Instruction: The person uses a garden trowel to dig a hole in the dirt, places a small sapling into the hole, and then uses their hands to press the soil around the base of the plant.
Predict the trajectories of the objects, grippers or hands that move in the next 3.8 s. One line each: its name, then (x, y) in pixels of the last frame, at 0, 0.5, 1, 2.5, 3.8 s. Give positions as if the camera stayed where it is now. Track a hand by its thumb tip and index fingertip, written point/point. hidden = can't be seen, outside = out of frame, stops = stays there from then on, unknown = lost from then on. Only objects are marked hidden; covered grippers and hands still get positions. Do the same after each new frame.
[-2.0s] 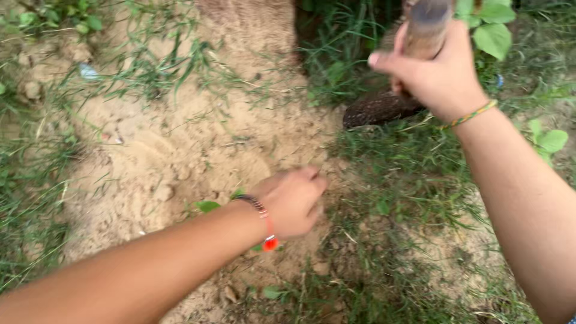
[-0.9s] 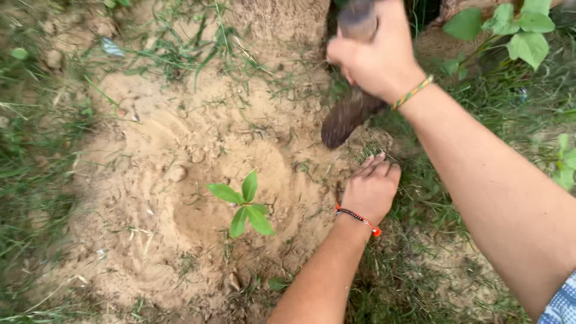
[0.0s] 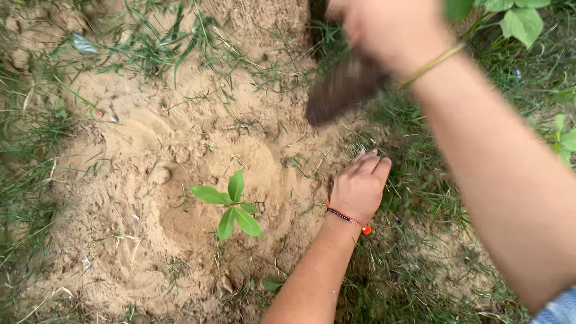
wooden-handled garden trowel: (356, 76) (356, 55) hidden (430, 101) (387, 138)
left hand: (378, 170)/(385, 159) (375, 174)/(384, 161) (372, 181)/(381, 169) (322, 153)/(302, 131) (368, 245)/(356, 218)
right hand: (333, 25)/(343, 29) (349, 10)/(354, 14) unknown

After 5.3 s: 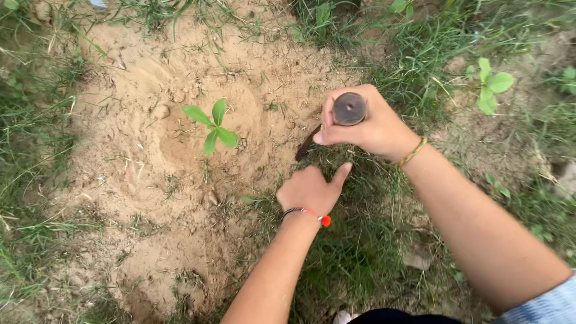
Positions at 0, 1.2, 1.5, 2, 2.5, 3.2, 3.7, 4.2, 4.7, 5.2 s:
wooden-handled garden trowel: (328, 131) (311, 62) (318, 116) (316, 131) (330, 138) (347, 144) (323, 103) (307, 123) (315, 125) (322, 135)
left hand: (344, 171)/(317, 187) (288, 221)/(277, 209) (276, 215)/(266, 204) (253, 181)/(242, 167) (247, 176)/(234, 164) (300, 183)/(274, 190) (288, 198)/(292, 200) (306, 212)/(309, 213) (310, 221)/(313, 222) (280, 198)/(283, 188)
right hand: (321, 140)/(331, 133) (299, 29)/(308, 23) (303, 79)/(309, 85) (298, 100)/(305, 103) (315, 109)/(323, 112) (348, 116)/(354, 117) (312, 51)/(317, 59) (287, 79)/(285, 87) (298, 75)/(301, 90) (307, 94)/(309, 101)

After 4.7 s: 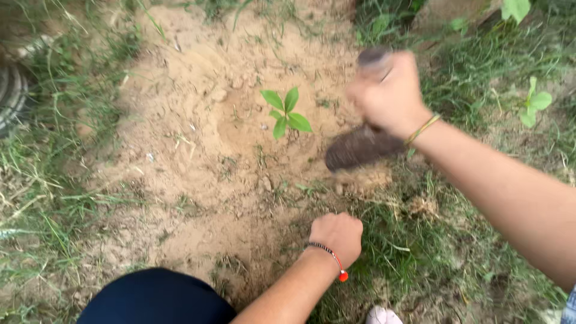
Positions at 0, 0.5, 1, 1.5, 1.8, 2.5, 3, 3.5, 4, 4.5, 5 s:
wooden-handled garden trowel: (369, 137) (379, 149) (363, 150) (330, 170) (324, 147) (349, 157) (360, 146) (328, 167) (336, 166) (333, 172) (363, 160)
left hand: (348, 238)/(348, 238) (318, 211)/(319, 200) (312, 223)/(311, 217) (323, 239)/(324, 241) (328, 244)/(328, 245) (323, 206)/(299, 206) (313, 215)/(312, 216) (314, 219)/(311, 222) (320, 230)/(321, 230) (336, 245)/(335, 243) (348, 274)/(333, 261)
right hand: (356, 82)/(358, 99) (364, 103)/(368, 111) (350, 99)/(361, 99) (316, 129)/(325, 132) (324, 123)/(333, 125) (337, 139)/(340, 134) (351, 105)/(364, 106) (306, 127)/(310, 124) (311, 127)/(319, 132) (310, 136)/(311, 140) (341, 127)/(349, 135)

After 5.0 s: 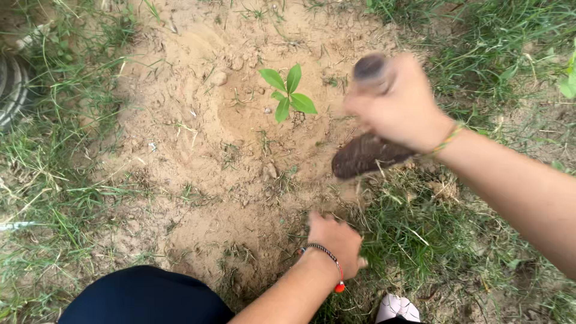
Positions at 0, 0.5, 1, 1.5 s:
wooden-handled garden trowel: (373, 144) (332, 135) (317, 134) (297, 173)
left hand: (358, 262)/(342, 248) (293, 182)/(262, 198) (274, 194)/(268, 204) (278, 261)/(269, 242)
right hand: (349, 106)/(357, 116) (306, 83)/(315, 90) (294, 83)/(305, 91) (271, 138)/(282, 139)

